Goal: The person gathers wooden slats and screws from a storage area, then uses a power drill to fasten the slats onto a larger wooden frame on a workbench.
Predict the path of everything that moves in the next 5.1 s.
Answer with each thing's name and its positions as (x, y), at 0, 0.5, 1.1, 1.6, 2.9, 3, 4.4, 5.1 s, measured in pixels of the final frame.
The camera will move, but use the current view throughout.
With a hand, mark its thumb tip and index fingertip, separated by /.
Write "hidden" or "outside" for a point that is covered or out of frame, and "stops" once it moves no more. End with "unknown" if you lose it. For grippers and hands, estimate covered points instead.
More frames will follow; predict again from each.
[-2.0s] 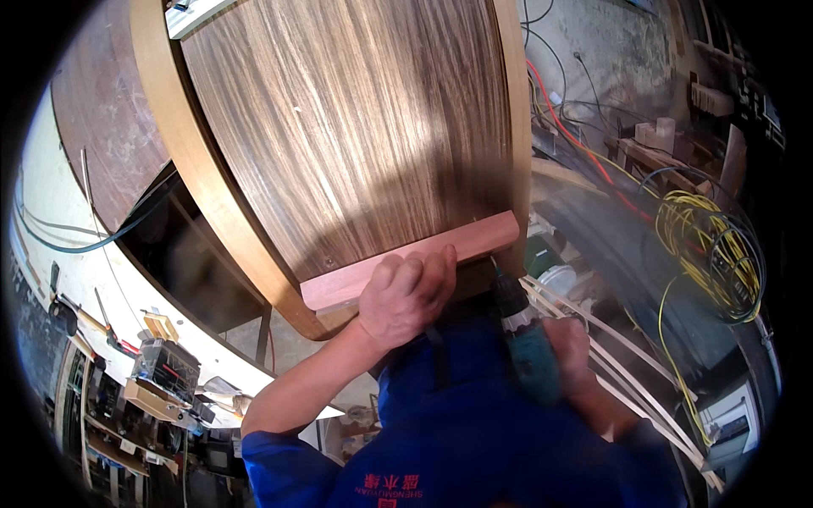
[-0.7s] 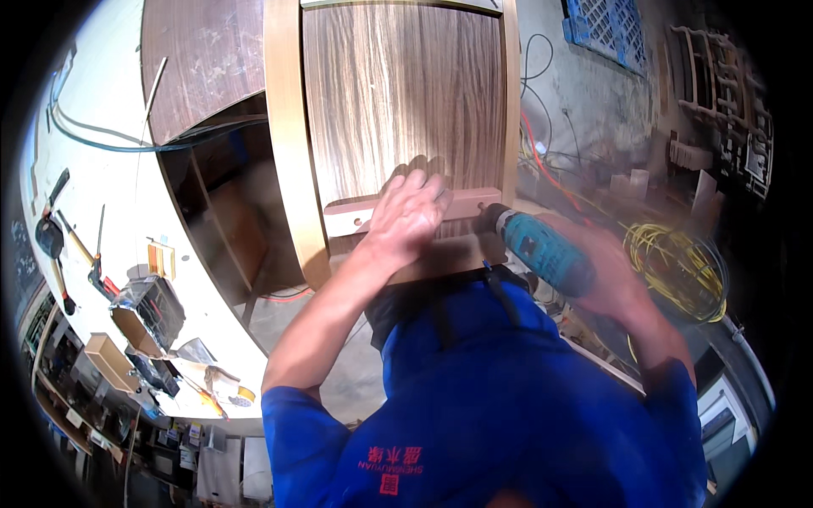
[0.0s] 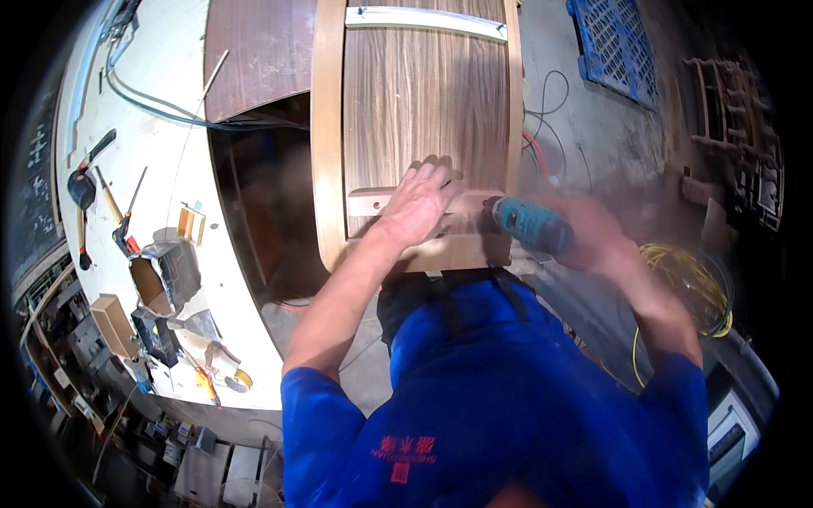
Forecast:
teal cordless power drill: (530, 224) (525, 230) (516, 236) (484, 262) (489, 252) (485, 253) (400, 215) (398, 203)
small metal screw: hidden (411, 221) (404, 237) (401, 219) (359, 203) (359, 204) hidden hidden
left hand: (447, 198)/(460, 177) (396, 220)/(399, 208) (391, 234)/(397, 231) (389, 211)/(403, 210) (367, 214)/(367, 198) (367, 215)/(365, 202) (365, 214)/(357, 212) (366, 210)/(365, 198)
right hand: (547, 236)/(529, 206) (533, 272)/(524, 241) (519, 277)/(507, 252) (496, 291)/(480, 238) (496, 281)/(488, 232) (492, 280)/(481, 231) (430, 223)/(397, 195) (435, 215)/(396, 198)

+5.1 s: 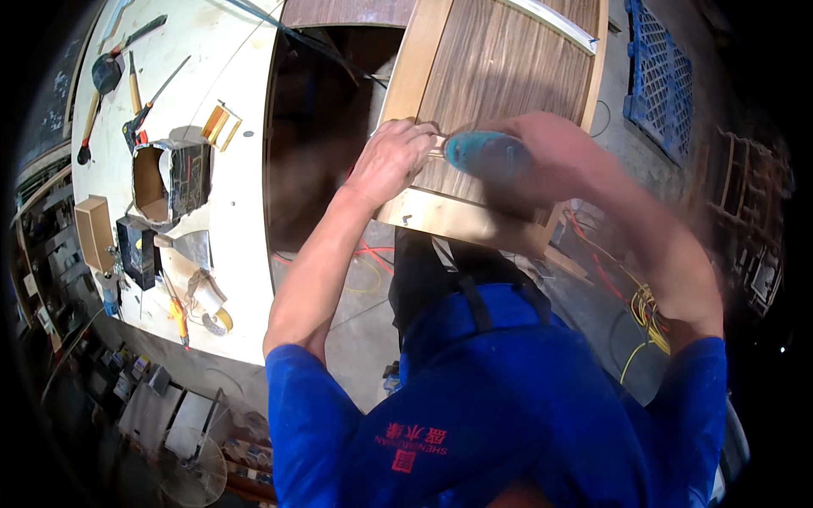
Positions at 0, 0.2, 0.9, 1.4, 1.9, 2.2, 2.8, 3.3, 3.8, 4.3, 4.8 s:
pinkish wooden slat with two holes: (485, 161) (486, 161) (494, 168) (495, 164) (494, 163) (495, 165) (500, 156) (498, 154) (475, 151) (469, 151) (495, 163)
teal cordless power drill: (488, 155) (496, 161) (549, 200) (556, 198) (553, 196) (554, 197) (558, 196) (554, 194) (588, 185) (611, 219) (602, 260)
small metal screw: hidden hidden (418, 164) (421, 160) (420, 161) (420, 164) (430, 140) (425, 147) (415, 179) (412, 167) hidden
left hand: (429, 161)/(435, 146) (433, 164)/(435, 152) (426, 167)/(410, 165) (422, 164)/(421, 156) (425, 163)/(414, 160) (425, 165)/(414, 161) (431, 142)/(419, 137) (428, 149)/(418, 143) (430, 167)/(406, 156) (431, 164)/(407, 152) (424, 151)/(413, 144)
right hand: (526, 177)/(484, 150) (534, 179)/(494, 148) (556, 229)/(540, 186) (559, 229)/(549, 181) (563, 227)/(549, 179) (565, 224)/(549, 178) (564, 225)/(554, 178) (564, 226)/(559, 181) (569, 208)/(561, 191) (580, 248)/(594, 217) (591, 284)/(610, 240)

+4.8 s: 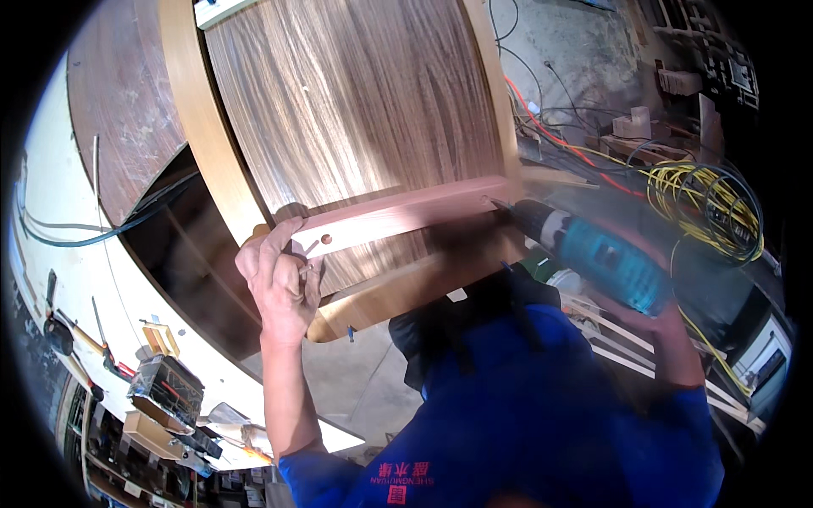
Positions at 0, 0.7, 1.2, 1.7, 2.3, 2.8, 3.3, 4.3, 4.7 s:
pinkish wooden slat with two holes: (404, 213) (404, 207) (404, 205) (411, 220) (416, 259) (409, 223) (410, 213) (399, 213) (399, 213)
teal cordless power drill: (600, 257) (579, 253) (582, 255) (589, 235) (666, 243) (636, 210) (595, 216) (606, 249) (548, 300)
small metal screw: hidden hidden hidden hidden (345, 352) (325, 290) (315, 278) (316, 291) (382, 270)
left hand: (322, 252)/(301, 266) (322, 249)/(301, 269) (322, 248)/(302, 265) (333, 266)/(307, 292) (354, 314)/(329, 328) (332, 274)/(310, 289) (330, 267)/(306, 287) (339, 294)/(334, 273) (360, 276)/(368, 256)
right hand: (594, 294)/(602, 223) (584, 285)/(583, 221) (586, 275)/(576, 226) (596, 265)/(593, 205) (660, 248)/(660, 197) (634, 224)/(625, 173) (597, 243)/(586, 187) (603, 290)/(598, 225) (546, 335)/(536, 284)

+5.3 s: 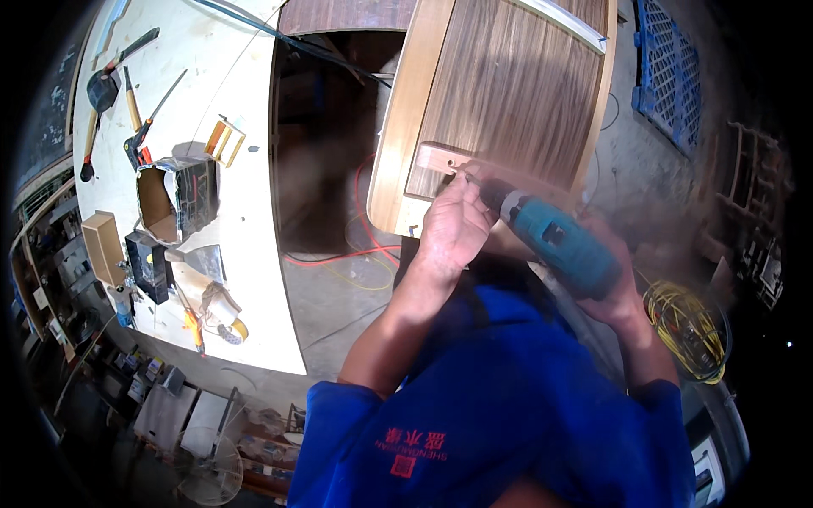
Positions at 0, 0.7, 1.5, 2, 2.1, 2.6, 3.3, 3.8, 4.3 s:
teal cordless power drill: (559, 244) (521, 203) (517, 203) (515, 201) (516, 200) (508, 200) (497, 203) stops
small metal screw: (456, 169) (442, 167) (437, 171) hidden hidden hidden hidden hidden hidden
left hand: (463, 171)/(483, 166) (431, 186)/(429, 149) (430, 170)/(435, 142) (430, 170)/(436, 140) (432, 171)/(437, 141) (427, 167)/(438, 140) (449, 162)/(399, 104) (450, 159)/(397, 99) (450, 158)/(399, 98)
right hand: (561, 266)/(567, 230) (532, 225)/(521, 175) (523, 240)/(501, 169) (527, 234)/(502, 162) (527, 233)/(504, 162) (527, 236)/(490, 165) (519, 241)/(485, 161) (528, 234)/(484, 162) (542, 219)/(478, 161)

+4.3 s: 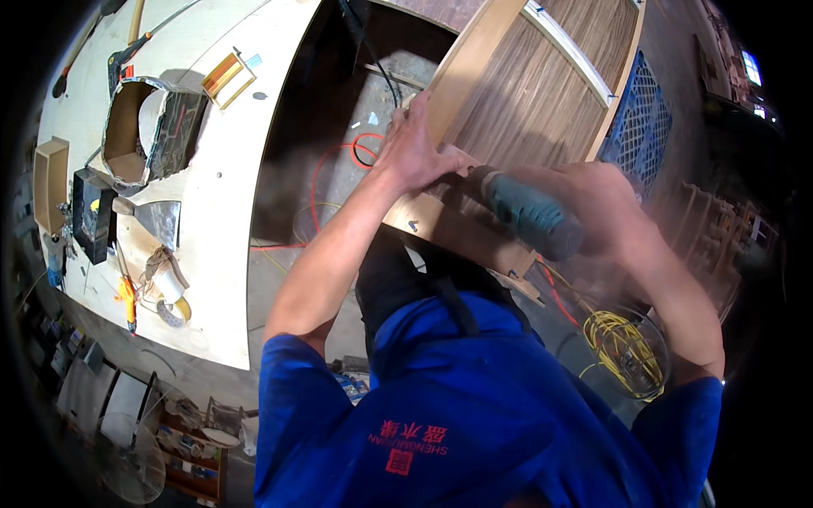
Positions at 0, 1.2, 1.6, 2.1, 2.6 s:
pinkish wooden slat with two holes: (493, 179) (496, 191) (496, 190) (495, 190) (506, 190)
teal cordless power drill: (530, 212) (589, 271) (587, 265) (586, 261) (598, 267)
left hand: (464, 162)/(428, 90) (503, 199)/(506, 195) (506, 199)/(508, 192) (506, 199)/(507, 194) (469, 169)/(461, 113)
right hand: (561, 234)/(521, 171) (589, 288)/(595, 252) (592, 279)/(591, 245) (591, 274)/(590, 240) (596, 282)/(600, 240)

